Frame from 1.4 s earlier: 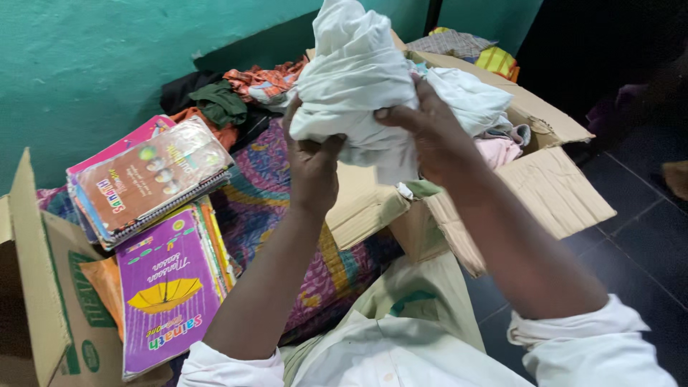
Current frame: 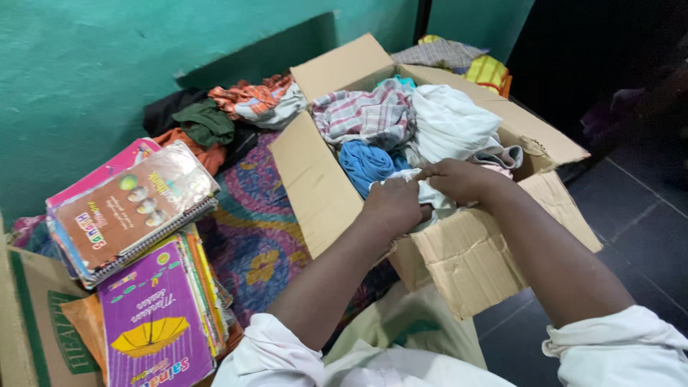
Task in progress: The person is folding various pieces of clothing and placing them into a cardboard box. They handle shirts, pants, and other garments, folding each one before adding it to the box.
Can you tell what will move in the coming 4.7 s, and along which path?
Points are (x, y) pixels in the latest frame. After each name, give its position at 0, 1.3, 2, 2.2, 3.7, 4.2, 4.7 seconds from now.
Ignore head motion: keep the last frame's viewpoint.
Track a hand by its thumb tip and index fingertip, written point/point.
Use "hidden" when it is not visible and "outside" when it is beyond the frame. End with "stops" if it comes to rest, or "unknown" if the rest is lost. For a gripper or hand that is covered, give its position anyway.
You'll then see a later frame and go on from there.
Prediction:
cardboard box of clothes: (430, 177) (437, 174) (438, 188) (434, 188) (429, 161) stops
left hand: (429, 212)/(412, 195) (390, 236)/(346, 194) (409, 260)/(387, 188) (403, 260)/(391, 187) (279, 199)/(256, 184) (246, 174)/(222, 159) (220, 173)/(216, 157)
right hand: (437, 184)/(426, 184) (365, 170)/(369, 159) (473, 141)/(500, 139) (475, 150)/(515, 156) (283, 161)/(286, 150) (301, 161)/(304, 146) (304, 154)/(297, 144)

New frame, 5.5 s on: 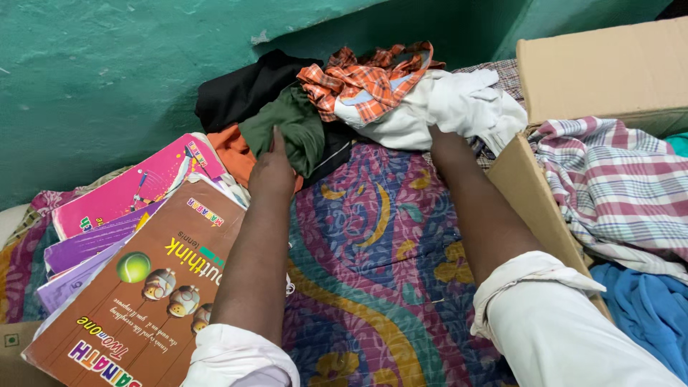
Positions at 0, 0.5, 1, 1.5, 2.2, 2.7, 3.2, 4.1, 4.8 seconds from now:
black garment: (247, 91) (247, 91) (247, 91) (247, 91) (247, 91) (247, 91) (290, 123) (311, 148) (382, 309)
orange plaid shirt: (365, 84) (365, 84) (365, 84) (365, 84) (365, 84) (355, 192) (351, 210) (399, 200) (399, 200)
dark green garment: (288, 129) (323, 165) (331, 224) (352, 266) (370, 308) (402, 349) stops
rust orange garment: (234, 153) (234, 153) (234, 153) (234, 153) (331, 386) outside stops
pale grey-white shirt: (441, 110) (426, 140) (406, 221) (402, 256) (392, 274) (438, 288) stops
left hand: (288, 170)/(276, 141) (336, 229)/(330, 223) (352, 285)/(348, 273) (364, 342)/(356, 329) outside/(389, 378) (377, 279)/(361, 233) (386, 300)/(375, 256) (378, 290)/(372, 264) (364, 362)/(358, 353)
right hand: (440, 145)/(430, 120) (406, 199)/(404, 193) (411, 267)/(409, 259) (430, 312)/(427, 303) (420, 330)/(428, 314) (384, 212)/(384, 184) (353, 166)/(343, 152) (339, 207)/(344, 207) outside

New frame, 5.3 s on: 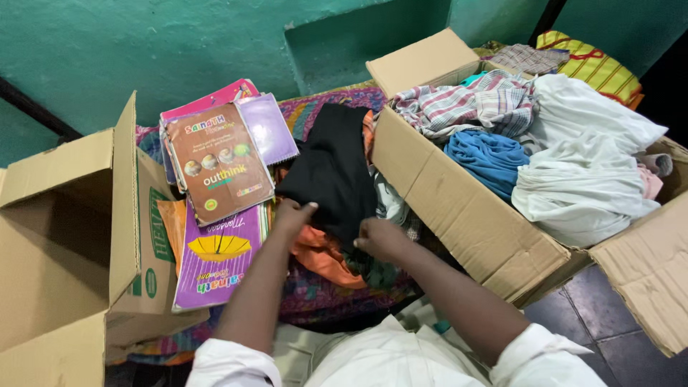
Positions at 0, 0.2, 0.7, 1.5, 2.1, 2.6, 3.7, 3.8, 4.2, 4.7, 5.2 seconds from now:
cardboard box of clothes: (521, 183) (521, 185) (544, 186) (544, 165) (554, 158) (532, 172) (539, 166) stops
black garment: (333, 172) (331, 173) (353, 184) (347, 164) (347, 164) (345, 179) (408, 140) (406, 162) (398, 219) (377, 256) (372, 228)
left hand: (314, 207)/(300, 206) (332, 202)/(303, 205) (360, 243)/(352, 249) (501, 175)/(458, 131) (416, 181)/(396, 144) (328, 191)/(309, 187) (357, 203)/(307, 147) (366, 216)/(315, 153) (377, 251)/(372, 216) (360, 212)/(366, 201) (348, 199)/(312, 173)
right hand: (356, 245)/(366, 239) (406, 202)/(402, 180) (425, 193)/(423, 164) (518, 211)/(520, 195) (497, 194)/(505, 190) (489, 196)/(495, 183) (446, 108)/(456, 88) (436, 103)/(448, 78) (389, 165)/(382, 143) (390, 256)/(380, 174) (392, 158)/(384, 160)

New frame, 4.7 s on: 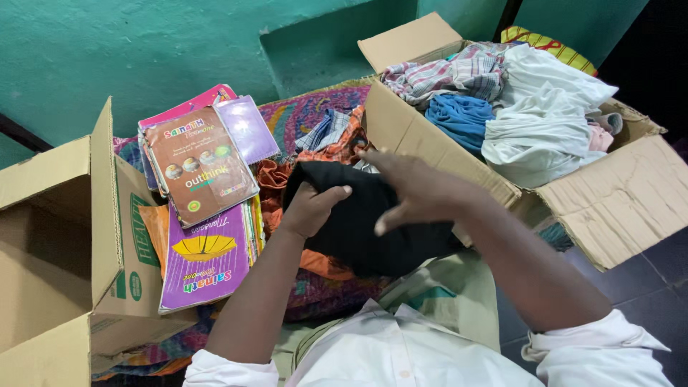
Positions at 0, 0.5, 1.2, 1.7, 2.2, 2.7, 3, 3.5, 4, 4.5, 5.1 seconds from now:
black garment: (365, 220) (358, 193) (376, 174) (495, 107) (489, 102) (487, 98) (480, 115) (481, 127) (482, 118) (458, 127) (461, 127)
loose white cloth: (554, 77) (554, 77) (554, 77) (554, 77) (554, 77) (554, 77) (554, 77) (563, 60) (537, 81) (525, 78) (530, 73)
left hand: (347, 191)/(352, 181) (335, 177)/(299, 155) (339, 158)/(346, 137) (462, 131)/(441, 109) (533, 166)/(501, 138) (504, 136)/(493, 144) (460, 112)/(453, 115) (481, 123)/(444, 131) (489, 118)/(459, 107) (474, 130)/(472, 118) (470, 130)/(474, 112)
right hand: (379, 229)/(364, 152) (374, 137)/(367, 142) (408, 151)/(393, 143) (524, 93)/(522, 60) (524, 106)/(506, 92) (472, 121)/(469, 101) (465, 131)/(462, 111) (496, 90)/(503, 77) (519, 120)/(519, 106) (522, 127)/(523, 104) (501, 105)/(511, 86)

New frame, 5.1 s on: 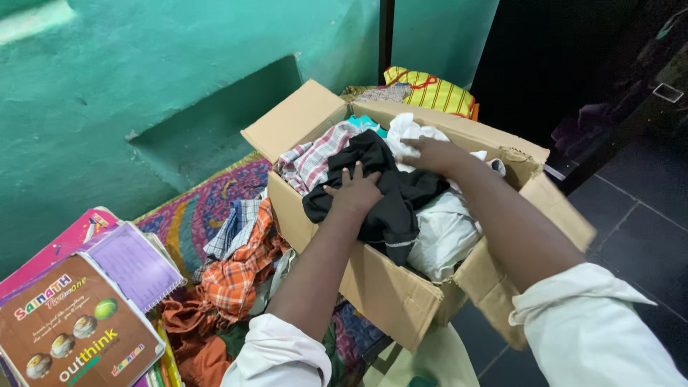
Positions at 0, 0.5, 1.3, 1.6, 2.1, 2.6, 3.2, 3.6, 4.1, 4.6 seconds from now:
cardboard box of clothes: (400, 215) (400, 224) (412, 228) (418, 228) (430, 253) stops
black garment: (371, 193) (373, 184) (381, 183) (381, 183) (352, 203) (365, 271) stops
orange plaid shirt: (239, 271) (239, 271) (239, 271) (239, 271) (239, 271) (246, 270) (250, 338) (272, 291) (168, 345) (270, 310)
loose white cloth: (414, 138) (454, 165) stops
left hand: (380, 195)/(378, 174) (376, 196)/(365, 187) (400, 272)/(387, 209) (401, 271)/(384, 210) (411, 274)/(372, 218) (247, 300)/(231, 274) (284, 355)/(272, 335) (257, 348)/(191, 322) (140, 343)/(133, 333) (273, 359)/(171, 319)
right hand: (400, 163)/(405, 139) (498, 164)/(502, 158) (522, 198)/(540, 194) (514, 189)/(534, 184) (387, 213)/(381, 196) (367, 342)/(355, 310) (248, 349)/(260, 306) (266, 279)/(261, 253) (259, 327)/(275, 290) (253, 302)/(252, 261)

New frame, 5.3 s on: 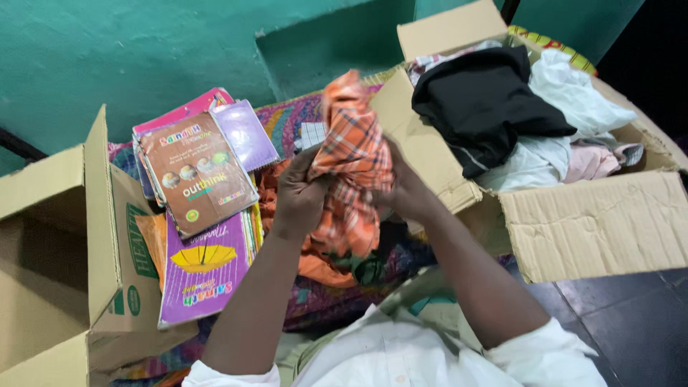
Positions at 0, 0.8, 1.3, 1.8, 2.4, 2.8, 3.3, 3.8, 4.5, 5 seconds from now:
orange plaid shirt: (353, 167) (574, 69) (553, 104) (346, 97) (353, 141) (353, 166) (348, 202) (345, 173) (341, 203) (346, 195)
left hand: (330, 172)/(331, 147) (507, 171)/(507, 104) (461, 181)/(452, 162) (288, 122)/(283, 109) (334, 182)/(303, 133) (300, 150)/(292, 131) (330, 154)/(322, 135) (275, 119)/(274, 119) (320, 142)/(317, 109) (284, 135)/(280, 116)
right hand: (360, 194)/(374, 128) (557, 107)/(644, 50) (574, 117)/(641, 70) (403, 91)/(396, 108) (373, 60)/(363, 98) (374, 112)/(400, 120) (331, 141)/(334, 141) (401, 35)/(389, 57) (352, 149)/(345, 113) (359, 139)/(369, 118)

